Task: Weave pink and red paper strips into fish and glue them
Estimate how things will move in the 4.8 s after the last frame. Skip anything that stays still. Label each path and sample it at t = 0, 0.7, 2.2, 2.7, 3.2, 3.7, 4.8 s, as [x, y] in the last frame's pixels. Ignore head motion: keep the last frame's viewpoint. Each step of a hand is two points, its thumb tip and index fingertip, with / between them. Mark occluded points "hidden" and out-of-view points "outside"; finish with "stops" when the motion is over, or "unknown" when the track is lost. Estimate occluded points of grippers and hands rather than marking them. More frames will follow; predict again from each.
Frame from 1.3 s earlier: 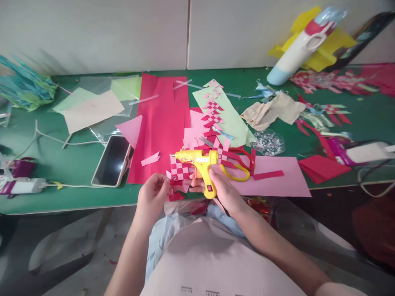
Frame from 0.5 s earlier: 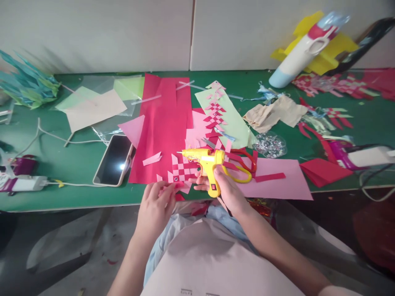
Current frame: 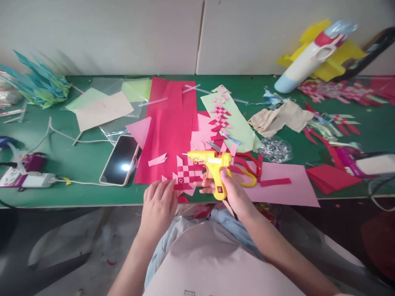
yellow hot glue gun: [214, 165] [212, 165] [201, 168] [184, 160] [180, 162] [180, 162] [178, 164]
pink and red woven paper fish: [177, 189] [173, 190] [176, 201] stops
pink and red woven paper fish: [188, 173] [188, 173] [184, 177] [182, 183] hidden hidden hidden
left hand: [175, 192]/[177, 180] [162, 185]/[164, 172] [166, 188]/[167, 176] [156, 177]/[158, 171] [170, 192]/[163, 184] [168, 190]/[163, 189] [167, 188]/[164, 190]
right hand: [219, 170]/[204, 172] [218, 170]/[203, 176] [207, 172]/[192, 180] [189, 162]/[177, 171] [183, 165]/[174, 173] [184, 165]/[173, 174] [183, 167]/[172, 176]

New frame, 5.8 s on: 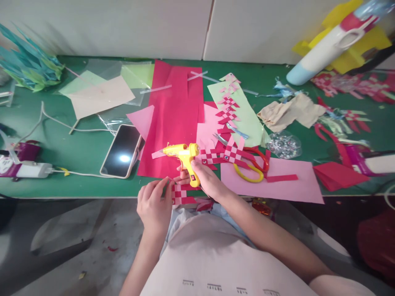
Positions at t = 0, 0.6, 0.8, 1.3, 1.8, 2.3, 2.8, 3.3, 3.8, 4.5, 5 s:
yellow hot glue gun: [185, 156] [185, 156] [186, 156] [186, 156] [186, 155] [187, 155] [189, 155] [198, 151] [226, 157] [226, 172] [199, 177]
pink and red woven paper fish: [180, 194] [180, 194] [180, 194] [179, 194] [181, 194] [180, 194] [180, 193] [179, 192] [177, 181] stops
pink and red woven paper fish: hidden hidden hidden hidden hidden hidden hidden [194, 180] [196, 166] stops
left hand: [169, 183]/[167, 179] [169, 184]/[167, 179] [168, 183]/[168, 176] [166, 185]/[171, 178] [171, 186]/[172, 184] [169, 187]/[170, 184] [169, 186]/[168, 176] [169, 201]/[171, 208] [165, 185]/[159, 183] [181, 192]/[180, 193] [173, 185]/[172, 188]
right hand: [191, 159]/[177, 168] [192, 160]/[177, 167] [192, 160]/[177, 167] [191, 159]/[178, 168] [192, 159]/[180, 170] [193, 158]/[179, 167] [194, 158]/[180, 167] [206, 152]/[188, 161] [233, 161]/[212, 165] [234, 178]/[214, 184] [206, 182]/[194, 192]

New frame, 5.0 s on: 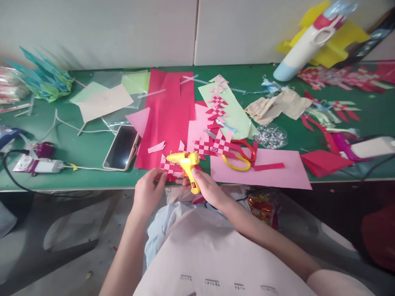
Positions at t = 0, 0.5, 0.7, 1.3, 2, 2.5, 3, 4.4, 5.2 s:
yellow hot glue gun: [186, 164] [205, 169] [205, 183] [197, 187] [197, 186] [211, 176] [204, 165] [205, 175] [204, 173]
left hand: [166, 174]/[165, 177] [166, 174]/[165, 177] [165, 175]/[166, 177] [165, 175]/[165, 180] [165, 175]/[165, 180] [170, 179]/[170, 180] [207, 190]/[204, 175] [209, 202]/[208, 199] [208, 197]/[208, 191]
right hand: [191, 167]/[183, 179] [212, 174]/[201, 184] [210, 187]/[203, 199] [202, 195]/[205, 206] [201, 195]/[205, 206] [217, 182]/[208, 189] [210, 180]/[203, 175] [215, 195]/[209, 172] [212, 191]/[204, 171]

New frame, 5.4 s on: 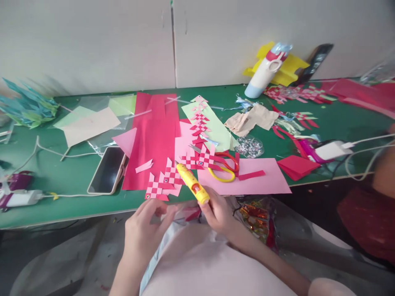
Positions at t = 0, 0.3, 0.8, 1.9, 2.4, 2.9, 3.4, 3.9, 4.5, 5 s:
yellow hot glue gun: [193, 184] [201, 183] [196, 202] [189, 203] [191, 205] [190, 205] [205, 195] stops
left hand: [172, 208]/[165, 214] [166, 205]/[158, 198] [157, 199]/[158, 197] [154, 198]/[158, 196] [155, 199]/[157, 197] [155, 199]/[158, 198] [161, 204]/[163, 200] [163, 210]/[166, 199] stops
right hand: [201, 199]/[194, 192] [206, 198]/[205, 209] [202, 211]/[199, 222] [194, 213]/[199, 225] [194, 213]/[200, 225] [195, 214]/[202, 225] [209, 201]/[201, 208] [211, 201]/[202, 207] stops

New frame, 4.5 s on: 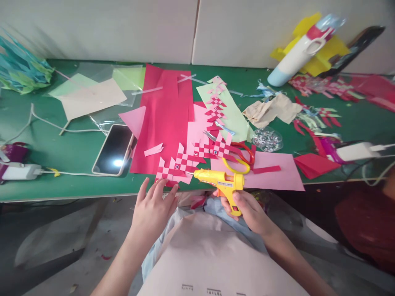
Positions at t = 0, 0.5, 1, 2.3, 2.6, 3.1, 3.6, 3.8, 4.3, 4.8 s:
yellow hot glue gun: [223, 183] [224, 183] [239, 179] [282, 165] [277, 161] stops
left hand: [174, 197]/[178, 186] [174, 197]/[176, 185] [173, 195]/[176, 184] [239, 177]/[230, 186] [244, 183]/[238, 191] [224, 197]/[221, 205] [168, 209]/[167, 210] [161, 202]/[164, 198] [168, 199]/[170, 186] [169, 197]/[171, 185]
right hand: [232, 191]/[216, 197] [233, 192]/[217, 197] [248, 190]/[233, 196] [285, 175]/[296, 176] [280, 175]/[291, 170] [267, 175]/[264, 177] [197, 185]/[196, 187] [187, 190]/[183, 187] [192, 194]/[183, 187] [183, 191]/[179, 182]

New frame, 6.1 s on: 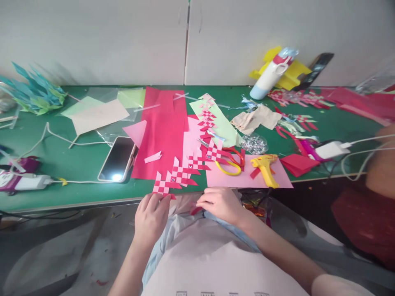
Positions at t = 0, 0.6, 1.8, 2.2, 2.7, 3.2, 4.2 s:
pink and red woven paper fish: [163, 185] [162, 189] [147, 182] stops
pink and red woven paper fish: [180, 173] [180, 173] [180, 173] [180, 173] [182, 163] [205, 164] [205, 164]
pink and red woven paper fish: [196, 161] [196, 161] [189, 167] [188, 168] [194, 171] [204, 174] [204, 174]
pink and red woven paper fish: [214, 151] [214, 151] [214, 151] [214, 151] [215, 151] [216, 152] [207, 156]
left hand: [167, 200]/[171, 197] [150, 199]/[153, 194] [138, 185]/[134, 193] [162, 195]/[157, 175] [193, 175]/[193, 165] [216, 151]/[211, 154] [218, 157]/[210, 159]
right hand: [197, 201]/[198, 206] [203, 200]/[210, 204] [201, 183]/[200, 172] [193, 193]/[190, 172] [226, 163]/[224, 159] [229, 164]/[228, 162] [225, 161]/[224, 161]

